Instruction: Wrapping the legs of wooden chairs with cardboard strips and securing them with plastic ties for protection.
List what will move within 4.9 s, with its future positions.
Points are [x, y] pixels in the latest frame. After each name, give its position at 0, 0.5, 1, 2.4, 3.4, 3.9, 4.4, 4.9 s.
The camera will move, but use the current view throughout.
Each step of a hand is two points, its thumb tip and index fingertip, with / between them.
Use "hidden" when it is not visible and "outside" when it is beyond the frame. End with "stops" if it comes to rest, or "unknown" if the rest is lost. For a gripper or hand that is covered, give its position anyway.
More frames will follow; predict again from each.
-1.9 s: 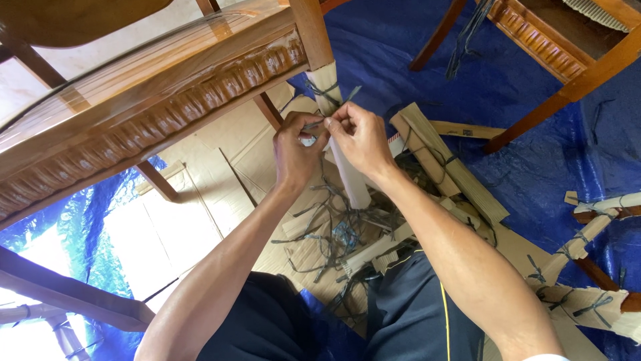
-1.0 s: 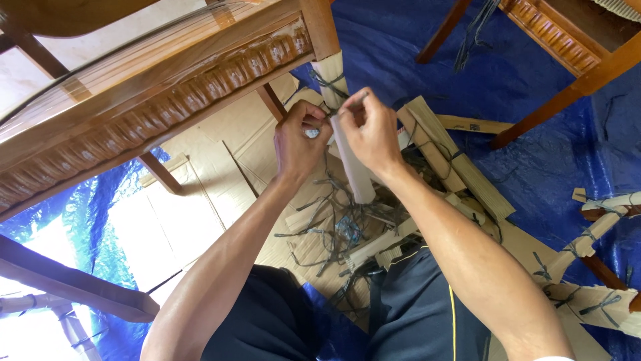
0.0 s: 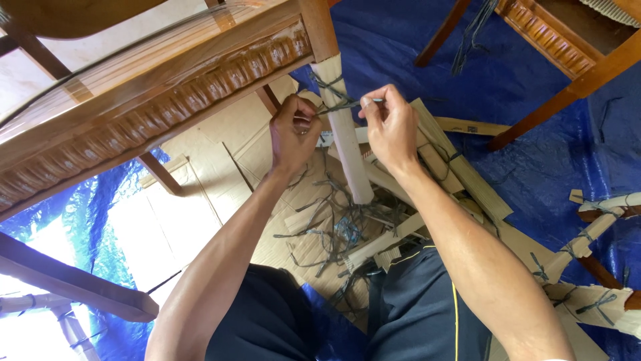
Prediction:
short dark plastic tie: hidden hidden hidden [353, 233] [349, 228] [366, 177] [321, 166] [358, 158]
left hand: [317, 117]/[310, 113] [315, 118]/[311, 113] [306, 124]/[305, 110] [369, 247]/[367, 245] [345, 223]/[361, 229] [367, 190]/[372, 184] [315, 171]/[317, 168] [341, 159]/[341, 159]
right hand: [365, 98]/[365, 101] [368, 96]/[367, 99] [419, 88]/[388, 114] [439, 129]/[444, 169] [364, 166]/[363, 174] [373, 164]/[385, 181] [340, 168]/[341, 173] [374, 153]/[373, 161]

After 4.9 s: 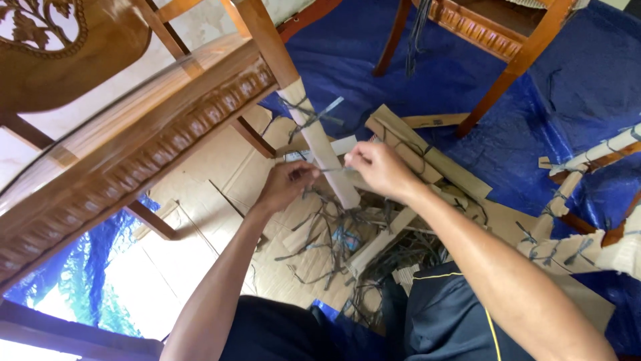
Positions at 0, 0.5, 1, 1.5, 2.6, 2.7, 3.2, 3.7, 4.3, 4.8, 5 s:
short dark plastic tie: [332, 169] [319, 162] [340, 147] [330, 149] [306, 148] [305, 148] [305, 146] [316, 155] [314, 145] [314, 147] [306, 133]
left hand: [316, 172]/[317, 173] [318, 160]/[315, 161] [312, 153]/[312, 146] [303, 146]/[310, 147] [287, 135]/[290, 138] [287, 137]/[290, 140] [286, 146]/[286, 147] [308, 162]/[306, 160] [306, 148]/[308, 134] [315, 153]/[319, 143] [303, 142]/[303, 135]
right hand: [344, 163]/[346, 170] [326, 162]/[330, 168] [367, 132]/[365, 135] [343, 135]/[341, 136] [339, 134]/[339, 135] [339, 132]/[341, 136] [328, 144]/[330, 151] [323, 146]/[327, 152] [321, 143]/[329, 151] [322, 147]/[328, 156] [343, 121]/[335, 140]

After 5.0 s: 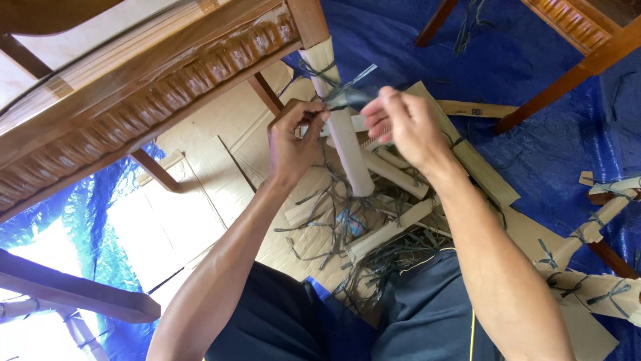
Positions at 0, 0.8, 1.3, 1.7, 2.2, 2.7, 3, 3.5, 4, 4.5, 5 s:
short dark plastic tie: [333, 107] [337, 116] [333, 109] [324, 128] [327, 126] [334, 130] [335, 127] [329, 130] [329, 135] [330, 131] [335, 129]
left hand: [328, 117]/[329, 109] [326, 138]/[325, 133] [316, 132]/[313, 127] [340, 151]/[340, 148] [345, 146]/[341, 141] [345, 142]/[334, 113] [328, 137]/[326, 128] [315, 136]/[325, 122] [326, 140]/[327, 132] [328, 122]/[334, 138] [331, 122]/[339, 141]
right hand: [379, 97]/[365, 119] [352, 133]/[352, 128] [350, 115]/[348, 112] [342, 132]/[337, 124] [342, 140]/[326, 125] [343, 139]/[332, 131] [338, 131]/[333, 132] [335, 133]/[334, 133] [338, 138]/[332, 135] [338, 137]/[343, 130] [342, 132]/[349, 126]

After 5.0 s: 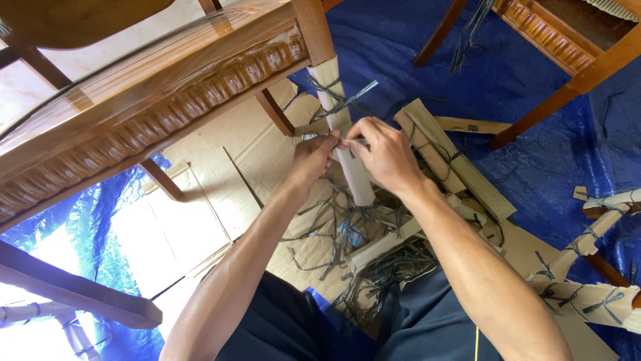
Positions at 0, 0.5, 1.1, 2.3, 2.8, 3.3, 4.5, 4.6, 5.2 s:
short dark plastic tie: [340, 139] [343, 135] [333, 140] [338, 128] [337, 127] [334, 128] [339, 133] [339, 130] [334, 126]
left hand: [336, 132]/[343, 151] [339, 143]/[334, 138] [331, 131]/[334, 152] [296, 122]/[310, 128] [329, 136]/[331, 122] [335, 137]/[334, 133] [337, 139]/[332, 134] [336, 138]/[330, 127] [330, 137]/[334, 125]
right hand: [347, 141]/[353, 136] [351, 132]/[353, 130] [339, 141]/[344, 138] [364, 135]/[369, 140] [349, 132]/[354, 137] [347, 138]/[341, 133] [337, 139]/[333, 130] [338, 137]/[332, 128] [338, 124]/[345, 123]

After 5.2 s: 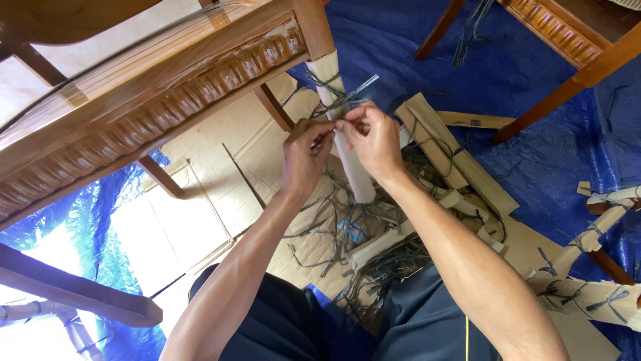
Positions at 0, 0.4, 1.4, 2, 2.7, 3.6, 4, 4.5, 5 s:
left hand: [331, 136]/[335, 123] [336, 133]/[334, 124] [319, 133]/[306, 116] [332, 139]/[329, 131] [330, 141]/[330, 132] [324, 146]/[317, 131] [334, 170]/[331, 160] [358, 209]/[359, 202] [364, 197]/[359, 188]
right hand: [339, 122]/[346, 121] [341, 122]/[345, 121] [341, 131]/[339, 129] [336, 128]/[339, 129] [336, 135]/[338, 128] [371, 116]/[375, 117] [400, 110]/[403, 115] [421, 141]/[422, 142] [428, 154]/[428, 153]

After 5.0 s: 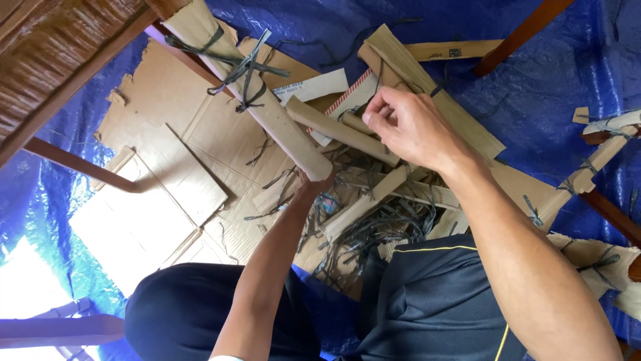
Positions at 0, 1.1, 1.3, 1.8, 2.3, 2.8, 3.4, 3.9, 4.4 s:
dark plastic tie: hidden [300, 151] [313, 117] [293, 110] [290, 121] [285, 126] [275, 137] [268, 126] [243, 133]
left hand: [333, 166]/[326, 157] [277, 159]/[285, 151] [262, 139]/[267, 128] [273, 130]/[276, 118] [258, 123]/[259, 129] [258, 128]/[257, 143] [258, 145]/[261, 140] [259, 147]/[258, 148] [269, 157]/[270, 157]
right hand: [369, 119]/[371, 117] [320, 132]/[315, 135] [361, 83]/[357, 87] [305, 113]/[295, 106] [305, 116]/[300, 116] [300, 131]/[295, 126] [300, 134]/[293, 126] [282, 130]/[278, 121] [281, 138]/[262, 125]

